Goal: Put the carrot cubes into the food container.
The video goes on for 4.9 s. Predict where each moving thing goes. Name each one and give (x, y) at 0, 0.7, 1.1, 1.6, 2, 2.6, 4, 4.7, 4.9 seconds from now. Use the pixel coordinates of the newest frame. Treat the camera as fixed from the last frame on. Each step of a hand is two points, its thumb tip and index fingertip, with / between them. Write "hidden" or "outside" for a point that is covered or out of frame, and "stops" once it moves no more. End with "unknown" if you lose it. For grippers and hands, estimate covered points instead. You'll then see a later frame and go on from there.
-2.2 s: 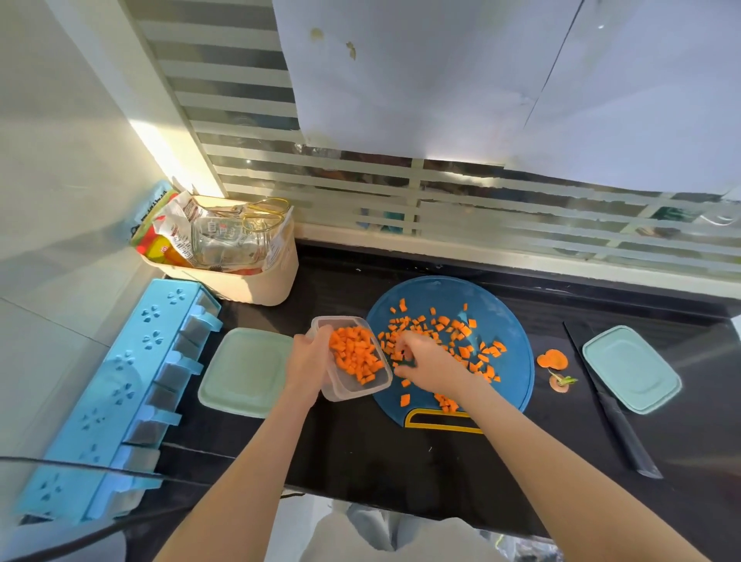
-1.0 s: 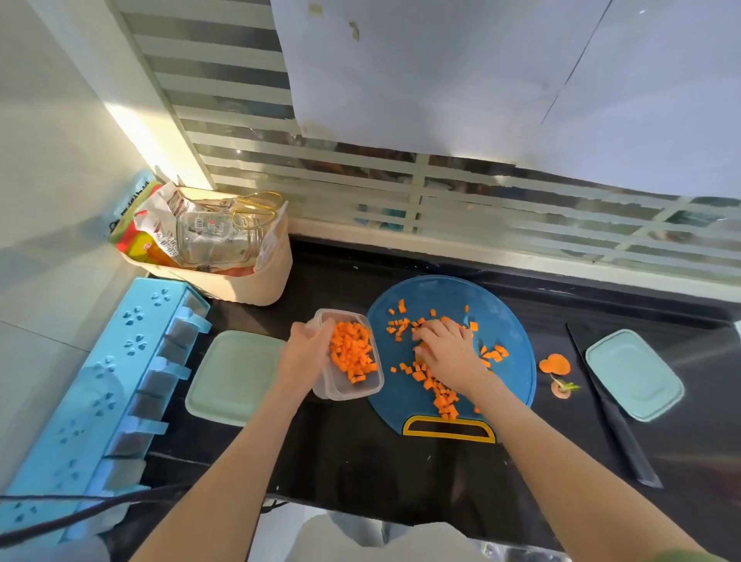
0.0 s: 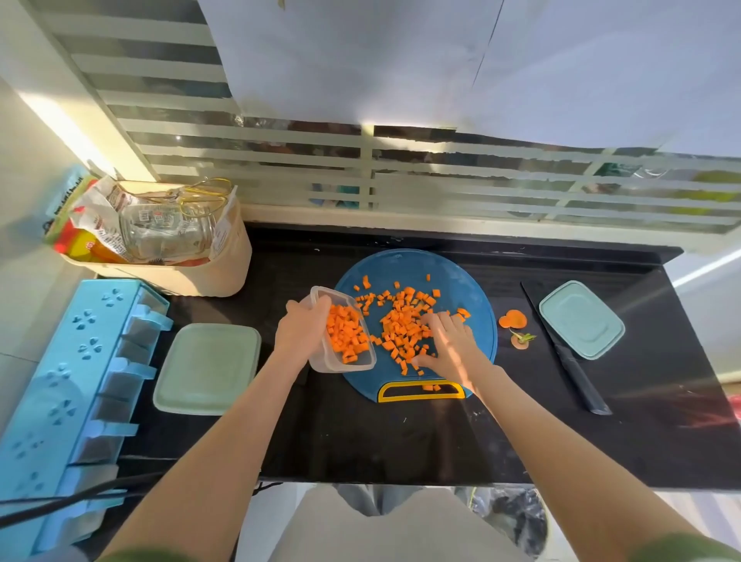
clear plastic food container: (342, 331) (351, 344) (351, 345) (350, 344) (352, 344) (349, 340) (358, 329) (321, 326) (309, 327)
diced carrot cubes: (406, 326) (411, 325) (411, 325) (411, 325) (408, 326) (407, 316) (373, 326) (404, 317) (399, 320)
left hand: (321, 299)/(296, 306) (331, 310)/(303, 315) (332, 312)/(304, 316) (331, 310)/(304, 316) (338, 307)/(307, 313) (340, 302)/(309, 307) (341, 296)/(331, 308) (280, 314)/(303, 317) (264, 324)/(291, 319)
right hand: (412, 358)/(421, 324) (442, 393)/(421, 380) (433, 394)/(414, 373) (437, 387)/(425, 366) (415, 331)/(414, 327) (401, 346)/(389, 339) (389, 320)/(354, 309) (392, 348)/(421, 319) (396, 327)/(406, 314)

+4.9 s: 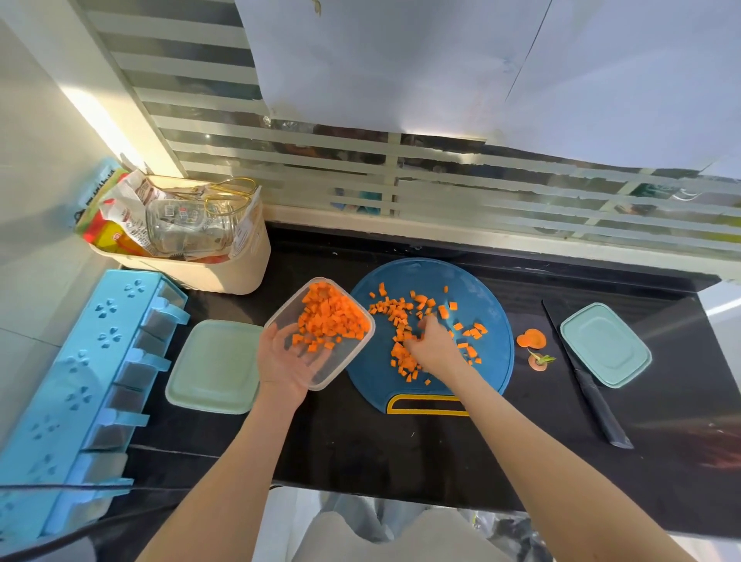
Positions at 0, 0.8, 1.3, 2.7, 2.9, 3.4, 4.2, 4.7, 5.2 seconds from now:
clear plastic food container: (321, 331) (335, 329) (346, 329) (395, 348) (406, 352) (430, 358) (548, 344) (530, 346) (469, 344)
pale green lid: (606, 344) (606, 344) (606, 344) (606, 344) (606, 344) (606, 344) (612, 328) (544, 291) (472, 331)
diced carrot cubes: (411, 330) (404, 329) (419, 336) (395, 333) (395, 337) (417, 347) (407, 330) stops
left hand: (276, 326)/(303, 322) (309, 321)/(320, 323) (314, 323)/(333, 324) (374, 324)/(389, 318) (379, 330)/(394, 322) (390, 318)/(419, 319) (487, 306)/(499, 320) (470, 289)/(491, 319) (417, 276)/(441, 310)
right hand: (408, 338)/(419, 325) (383, 362)/(389, 304) (412, 338)/(414, 328) (416, 330)/(406, 294) (399, 353)/(386, 323) (517, 336)/(511, 320) (604, 360)/(605, 364) (570, 323)/(563, 310) (518, 299)/(489, 293)

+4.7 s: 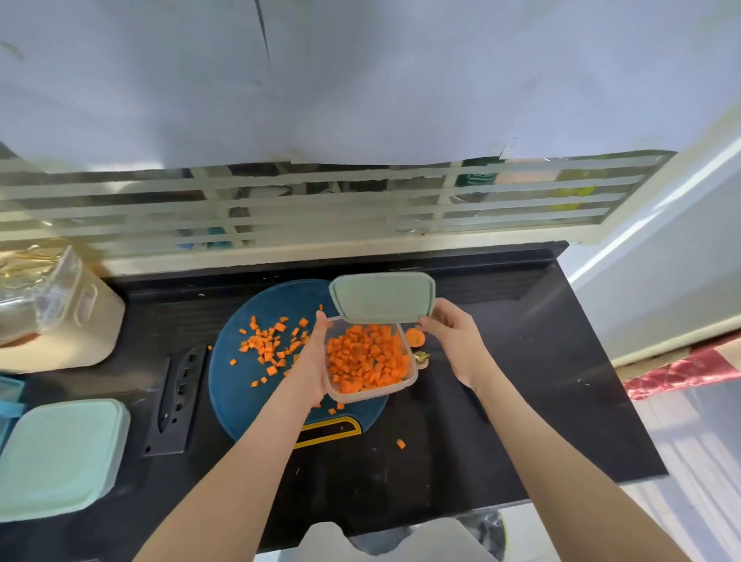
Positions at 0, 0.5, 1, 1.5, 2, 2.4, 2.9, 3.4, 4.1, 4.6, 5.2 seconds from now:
clear plastic food container: (368, 357) (317, 361) (282, 373) (260, 367) (260, 366) (323, 362) (496, 323) (499, 319) (485, 317) stops
pale green lid: (382, 297) (315, 353) (265, 359) (239, 367) (240, 363) (317, 354) (504, 314) (506, 311) (479, 311) stops
clear plastic food container: (63, 461) (63, 461) (63, 461) (63, 461) (63, 461) (63, 461) (63, 461) (63, 461) (63, 461) (99, 443) (122, 421)
pale green lid: (57, 458) (57, 458) (57, 458) (57, 458) (57, 458) (57, 458) (57, 458) (57, 458) (57, 458) (93, 437) (125, 406)
left hand: (323, 307)/(358, 330) (248, 310)/(296, 335) (190, 324)/(252, 336) (198, 340)/(223, 340) (196, 338)/(222, 341) (267, 308)/(300, 333) (431, 326)/(438, 328) (438, 323)/(449, 325) (224, 379)/(240, 379) (10, 477)/outside (28, 430)/(49, 425)
right hand: (422, 320)/(412, 308) (356, 310)/(336, 308) (294, 319)/(282, 317) (260, 339)/(249, 349) (254, 332)/(252, 343) (332, 315)/(333, 339) (532, 318)/(518, 329) (509, 337)/(512, 351) (256, 386)/(264, 386) (83, 462)/(104, 400) (42, 496)/(80, 406)

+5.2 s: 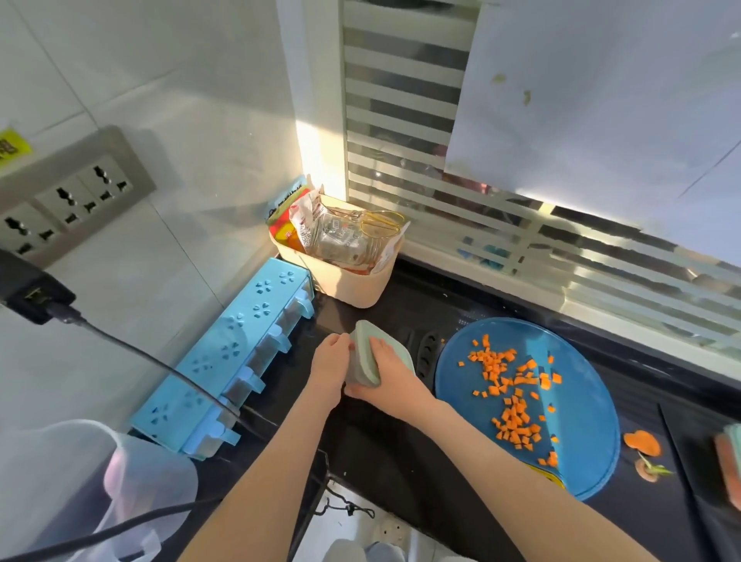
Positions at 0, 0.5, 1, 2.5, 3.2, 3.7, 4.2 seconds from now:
clear plastic food container: (373, 362) (393, 369) (381, 374) (399, 355) (392, 354) (436, 359) (443, 356)
pale green lid: (382, 352) (397, 349) (432, 342) (338, 356) stops
diced carrot cubes: (514, 390) (514, 390) (514, 390) (513, 361) (517, 367) (518, 380) (525, 388)
left hand: (347, 334)/(350, 338) (397, 364)/(378, 319) (365, 330)/(360, 349) (384, 327)/(369, 320) (382, 321)/(368, 316) (443, 326)/(428, 308) (446, 328)/(432, 311)
right hand: (344, 386)/(371, 336) (390, 340)/(391, 321) (455, 315)/(437, 319) (449, 332)/(452, 330) (464, 341)/(457, 335) (485, 373)/(478, 352) (524, 443)/(524, 462)

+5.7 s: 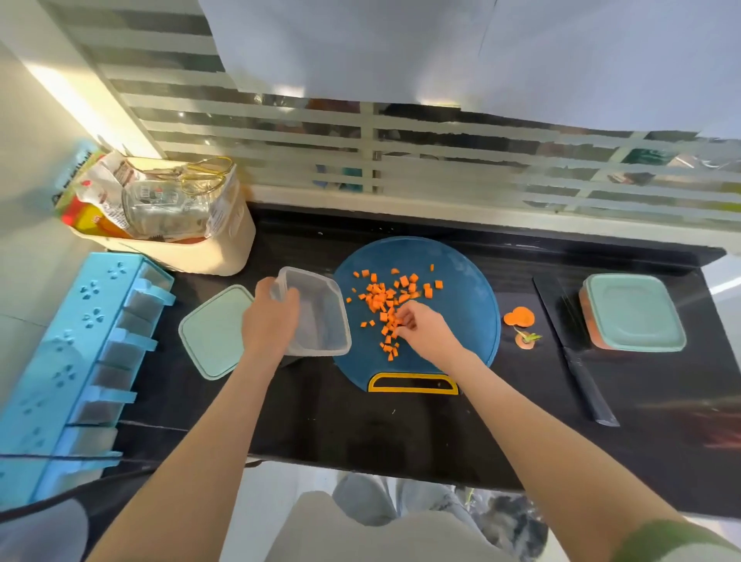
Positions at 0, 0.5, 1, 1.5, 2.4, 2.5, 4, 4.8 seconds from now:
clear plastic food container: (313, 312) (347, 306) (359, 308) (333, 311) (330, 309) (328, 310) (298, 306) (347, 308)
diced carrot cubes: (389, 308) (395, 309) (389, 306) (388, 305) (363, 316) (351, 315) (389, 303) (379, 313)
left hand: (287, 290)/(274, 282) (351, 265)/(324, 251) (356, 268)/(329, 258) (308, 292)/(295, 281) (306, 284)/(293, 282) (293, 295)/(278, 276) (265, 275)/(267, 272) (340, 269)/(317, 258)
right hand: (399, 327)/(398, 320) (421, 321)/(438, 311) (387, 306)/(384, 297) (410, 285)/(411, 258) (336, 304)/(314, 299) (353, 299)/(328, 291) (375, 317)/(374, 318) (367, 293)/(376, 300)

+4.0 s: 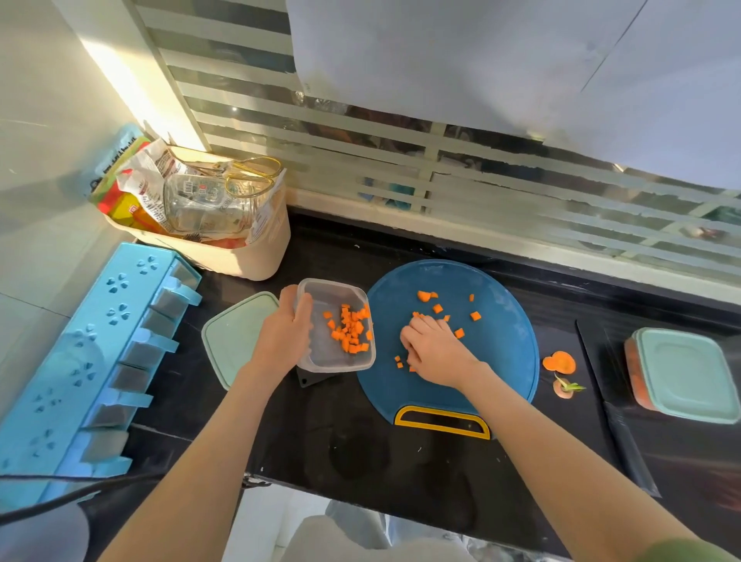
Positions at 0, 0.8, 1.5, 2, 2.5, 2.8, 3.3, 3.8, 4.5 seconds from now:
clear plastic food container: (335, 326) (388, 337) (362, 335) (346, 337) (363, 335) (365, 330) (356, 325) (363, 324) (378, 332)
diced carrot cubes: (426, 331) (418, 343) (418, 331) (423, 328) (383, 341) (385, 336) (422, 340) (412, 347) (380, 342)
left hand: (306, 290)/(305, 285) (387, 295)/(362, 279) (332, 302)/(328, 305) (309, 302)/(311, 304) (336, 301)/(334, 301) (332, 297)/(333, 298) (337, 288)/(330, 285) (347, 285)/(339, 283) (364, 292)/(346, 286)
right hand: (410, 345)/(408, 345) (408, 321)/(414, 328) (409, 333)/(421, 294) (407, 354)/(405, 336) (366, 322)/(361, 322) (400, 314)/(393, 308) (413, 309)/(416, 281) (405, 372)/(394, 338) (389, 312)/(389, 315)

